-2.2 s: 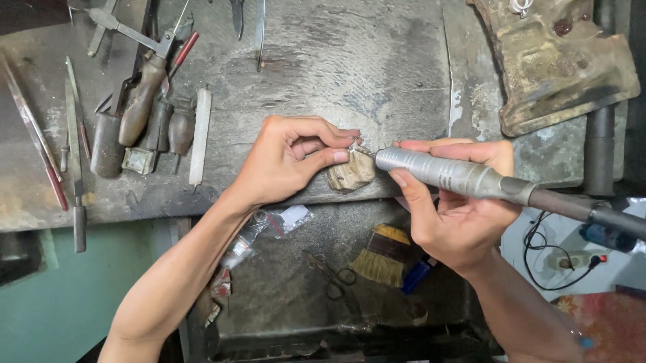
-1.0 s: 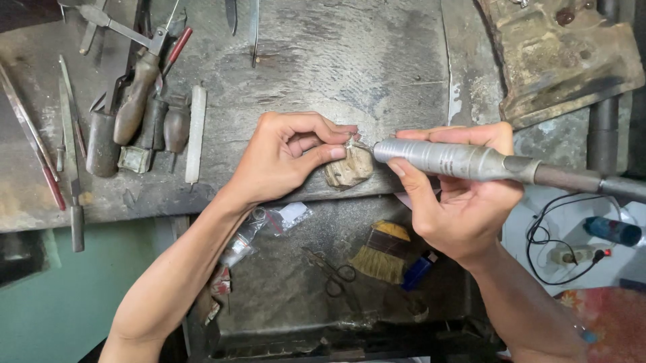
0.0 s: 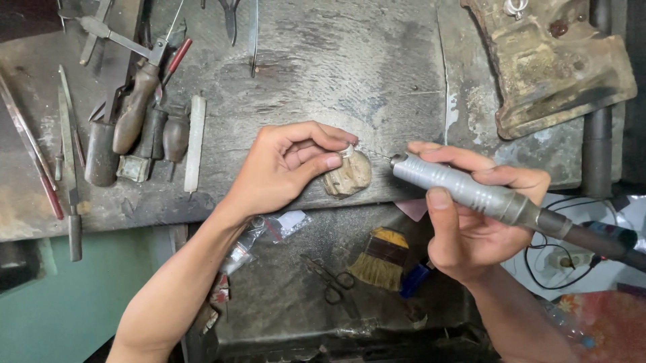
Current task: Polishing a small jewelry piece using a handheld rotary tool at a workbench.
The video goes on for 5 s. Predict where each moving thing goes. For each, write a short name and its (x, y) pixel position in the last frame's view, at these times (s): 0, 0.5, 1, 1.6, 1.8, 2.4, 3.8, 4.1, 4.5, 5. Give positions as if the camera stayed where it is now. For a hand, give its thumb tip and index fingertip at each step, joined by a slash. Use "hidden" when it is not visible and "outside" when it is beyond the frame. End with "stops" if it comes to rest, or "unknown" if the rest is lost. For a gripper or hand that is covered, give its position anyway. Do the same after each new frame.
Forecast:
silver rotary tool handpiece: (464, 192) (453, 194) (439, 196) (440, 190) (441, 185) (464, 191) (444, 178) stops
right hand: (434, 188)/(485, 180) (406, 183)/(456, 179) (386, 185)/(435, 177) (384, 183)/(433, 171) (386, 179)/(437, 167) (407, 180)/(463, 170) (385, 176)/(431, 161) (382, 177)/(428, 160) stops

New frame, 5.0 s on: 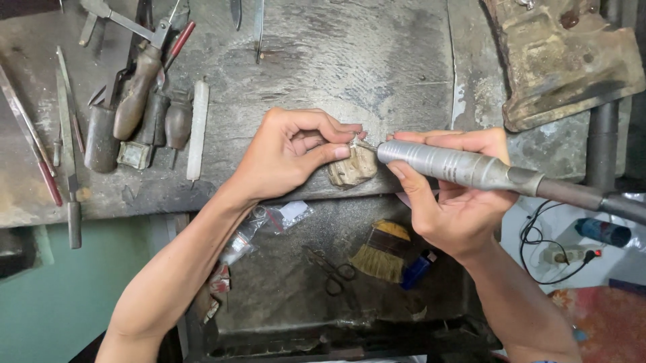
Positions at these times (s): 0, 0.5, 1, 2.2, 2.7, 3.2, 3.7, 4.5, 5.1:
silver rotary tool handpiece: (458, 167) (486, 174) (466, 185) (459, 163) (461, 163) (483, 169) (487, 169) (483, 166) (480, 160)
small silver ring: (355, 142) (355, 139) (354, 141) (355, 142) (356, 141) (354, 139) (345, 129) (341, 126) (353, 138)
left hand: (350, 154)/(347, 150) (345, 150)/(351, 142) (348, 153)/(350, 143) (350, 153)/(346, 150) (348, 155)/(348, 147) (346, 150)/(353, 138) (336, 127)/(345, 118) (331, 120)/(336, 124) (350, 155)/(356, 122)
right hand: (393, 165)/(438, 146) (445, 166)/(507, 160) (419, 179)/(480, 173) (398, 163)/(429, 144) (400, 163)/(429, 144) (444, 163)/(488, 134) (448, 160)/(508, 135) (446, 161)/(503, 132) (470, 161)/(509, 143)

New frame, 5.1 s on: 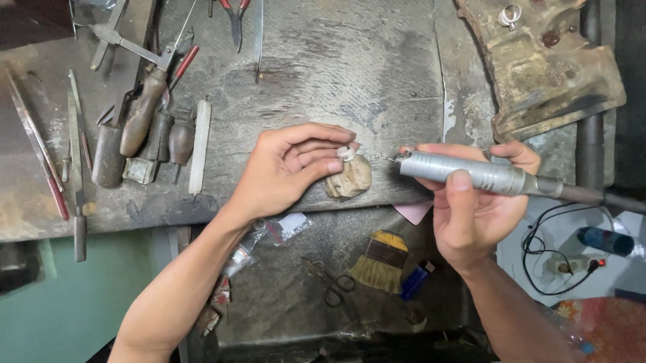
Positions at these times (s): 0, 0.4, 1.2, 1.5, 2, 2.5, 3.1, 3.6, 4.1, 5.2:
silver rotary tool handpiece: (466, 173) (462, 180) (455, 192) (455, 190) (455, 191) (453, 192) (449, 192) (448, 190) (447, 188) (470, 195)
left hand: (344, 169)/(348, 138) (340, 169)/(350, 157) stops
right hand: (456, 175)/(493, 157) (442, 178)/(488, 173) (419, 185)/(470, 181) (416, 183)/(467, 178) (416, 183)/(468, 181) (416, 184)/(468, 182) (399, 185)/(447, 174) (400, 185)/(444, 171) (396, 185)/(441, 168) (422, 180)/(468, 172)

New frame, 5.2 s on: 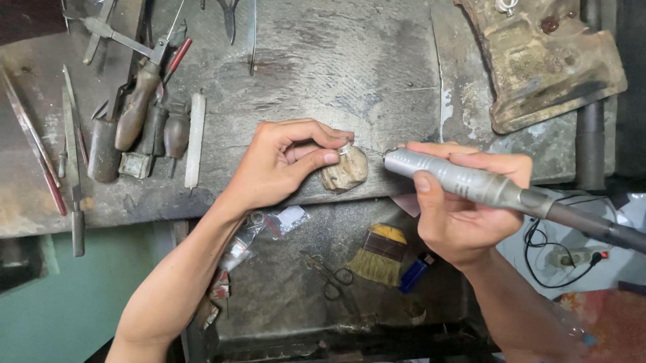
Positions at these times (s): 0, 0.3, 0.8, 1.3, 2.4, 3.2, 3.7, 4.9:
silver rotary tool handpiece: (465, 183) (448, 187) (437, 189) (441, 181) (444, 186) (441, 179) (438, 184) (467, 184)
right hand: (417, 169)/(464, 160) (403, 178)/(447, 167) (381, 178)/(424, 171) (389, 175)/(430, 160) (400, 178)/(445, 168) (386, 174)/(425, 159) (380, 179)/(419, 163) (418, 174)/(456, 161)

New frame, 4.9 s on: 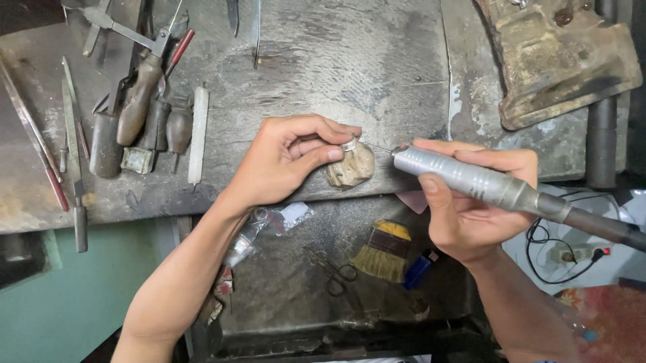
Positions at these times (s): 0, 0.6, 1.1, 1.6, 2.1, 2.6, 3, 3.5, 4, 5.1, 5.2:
silver rotary tool handpiece: (478, 183) (475, 172) (477, 173) (482, 167) (468, 170) (459, 177) (456, 170) (453, 174) (454, 168) (454, 175) (454, 169)
small silver ring: (350, 144) (349, 139) (339, 129) (337, 129) (350, 145) stops
left hand: (343, 154)/(348, 146) (341, 150)/(352, 128) (329, 128)/(338, 119) (326, 124)/(330, 128) (346, 158)/(352, 142) (345, 156)/(348, 146) stops
right hand: (428, 172)/(468, 159) (440, 167)/(496, 160) (447, 169)/(500, 161) (459, 165)/(513, 152) (430, 167)/(484, 160) (414, 170)/(471, 167) (399, 169)/(447, 148) (395, 170)/(439, 152) (394, 169)/(442, 149) (397, 171)/(451, 156) (394, 169)/(445, 148)

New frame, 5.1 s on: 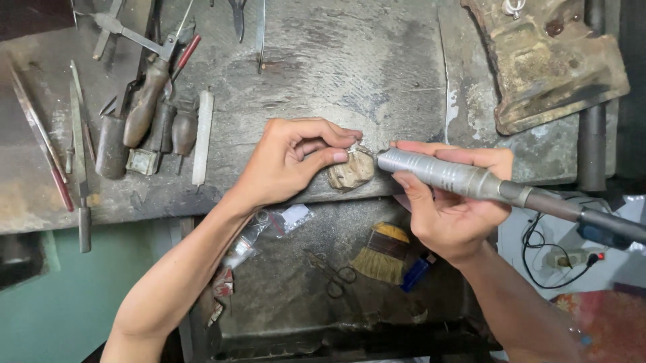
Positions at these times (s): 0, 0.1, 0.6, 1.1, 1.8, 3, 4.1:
silver rotary tool handpiece: (452, 176) (453, 171) (449, 172) (475, 182) (483, 182) (472, 172) (473, 182)
left hand: (349, 157)/(350, 151) (347, 157)/(348, 152) (348, 157)/(351, 151) (345, 154)/(348, 150) (342, 145)/(349, 129) (348, 163)/(354, 147) (344, 157)/(352, 149)
right hand: (397, 173)/(450, 158) (395, 170)/(444, 150) (389, 173)/(437, 153) (422, 172)/(475, 161) (436, 170)/(495, 168) (435, 170)/(489, 156) (436, 178)/(489, 175)

